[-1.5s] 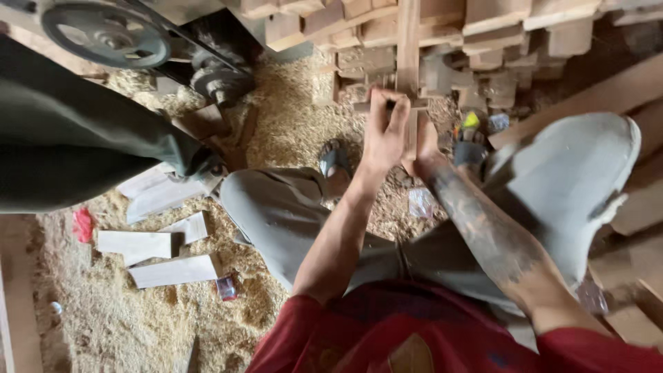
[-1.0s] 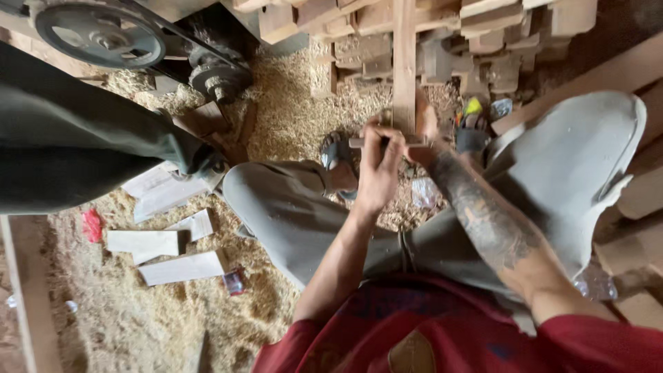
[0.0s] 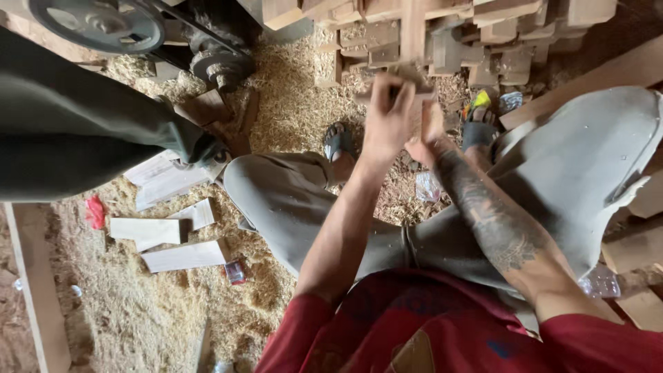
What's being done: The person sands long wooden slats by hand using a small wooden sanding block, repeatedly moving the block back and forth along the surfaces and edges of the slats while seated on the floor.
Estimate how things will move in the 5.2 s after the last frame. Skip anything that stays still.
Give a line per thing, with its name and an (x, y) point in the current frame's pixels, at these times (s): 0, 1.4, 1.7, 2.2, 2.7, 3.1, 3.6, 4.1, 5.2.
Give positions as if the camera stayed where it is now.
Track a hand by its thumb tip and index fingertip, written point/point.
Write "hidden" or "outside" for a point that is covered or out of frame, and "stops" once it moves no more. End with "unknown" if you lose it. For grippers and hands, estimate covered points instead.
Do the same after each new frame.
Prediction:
long wooden slat: (413, 44) (411, 40) (386, 39) (436, 36) (404, 63) (406, 83) (410, 96) (404, 99) (393, 107)
small wooden sanding block with crossbar: (398, 89) (348, 170) (340, 186) (289, 192) (302, 107) (390, 33) (401, 3) (396, 14) (377, 22)
left hand: (404, 97)/(403, 95) (348, 167)/(349, 169) (339, 188)/(340, 190) (278, 198)/(282, 200) (317, 114)/(316, 114) (419, 47)/(410, 33) (427, 23)/(425, 7) (424, 31)/(429, 24) outside
right hand: (408, 103)/(403, 107) (422, 106)/(389, 121) (412, 67)/(383, 83) outside (423, 10)/(368, 46) (411, 42)/(385, 23) (419, 44)/(388, 25) (411, 45)/(379, 32) (412, 53)/(380, 43)

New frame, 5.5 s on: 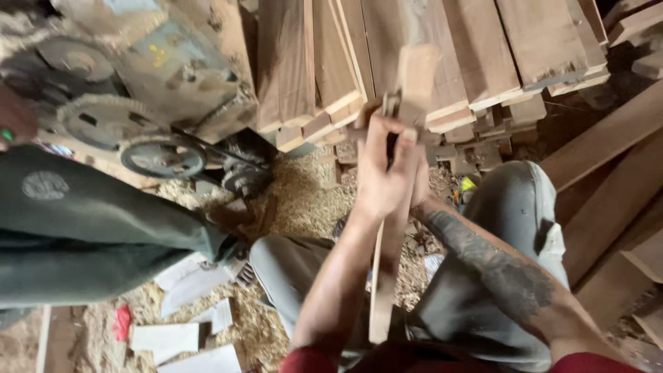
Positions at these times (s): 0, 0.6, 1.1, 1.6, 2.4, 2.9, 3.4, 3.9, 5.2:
long wooden slat: (404, 181) (429, 159) (432, 165) (431, 159) (432, 155) (432, 152) (422, 158) (420, 166) (416, 162)
small wooden sanding block with crossbar: (392, 126) (382, 169) (401, 189) (403, 174) (405, 193) (414, 172) (407, 160) (398, 199) (400, 175)
left hand: (405, 112)/(400, 84) (380, 177)/(377, 120) (413, 196)/(407, 140) (411, 167)/(377, 138) (418, 199)/(410, 185) (422, 179)/(418, 164) (418, 166)/(416, 154) (410, 194)/(408, 190) (413, 178)/(413, 172)
right hand: (416, 138)/(396, 134) (461, 134)/(418, 132) (466, 121)/(429, 124) (464, 116)/(425, 126) (467, 115)/(427, 125) (455, 115)/(422, 128) (441, 114)/(413, 131) (440, 113)/(414, 130) (432, 119)/(410, 134)

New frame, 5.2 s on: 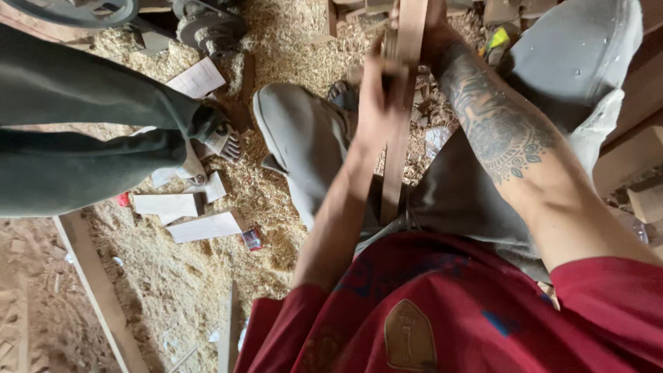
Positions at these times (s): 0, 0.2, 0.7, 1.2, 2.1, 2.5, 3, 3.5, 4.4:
long wooden slat: (408, 50) (406, 49) (408, 52) (410, 55) (417, 10) outside outside (417, 8) (415, 18)
small wooden sanding block with crossbar: (386, 73) (386, 93) (392, 38) (391, 128) (351, 12) (255, 75) (338, 125) (375, 54) (403, 54)
left hand: (405, 74)/(403, 67) (401, 94)/(395, 85) (405, 48)/(404, 42) (410, 121)/(403, 117) (345, 6)/outside (239, 81)/(232, 66) (314, 108)/(337, 95) (385, 63)/(363, 66) (415, 53)/outside
right hand: outside/(398, 10) outside/(398, 11) outside/(398, 9) outside/(402, 4) outside outside (333, 59)/(323, 18) (434, 28)/(399, 37) (433, 68)/(404, 78)

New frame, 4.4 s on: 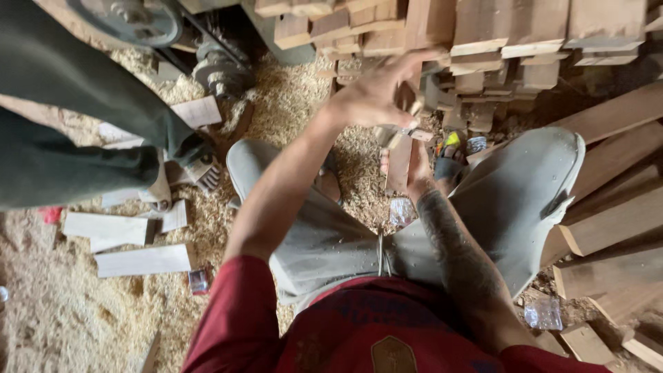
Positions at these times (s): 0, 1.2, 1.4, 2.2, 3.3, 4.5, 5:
long wooden slat: (410, 88) (409, 87) (404, 80) (418, 73) (404, 90) (404, 80) (397, 71)
small wooden sanding block with crossbar: (402, 119) (389, 143) (387, 128) (392, 149) (387, 163) (390, 128) (385, 132)
left hand: (411, 121)/(441, 58) (407, 141)/(405, 141) (404, 130)/(406, 132) (406, 135)/(411, 142) (402, 162)/(399, 163) (406, 130)/(405, 131) (395, 136)/(400, 140)
right hand: (417, 132)/(391, 134) (424, 121)/(389, 116) (420, 119)/(387, 118) (428, 108)/(386, 111) (424, 102)/(391, 106) (423, 104)/(394, 103) (416, 110)/(391, 106)

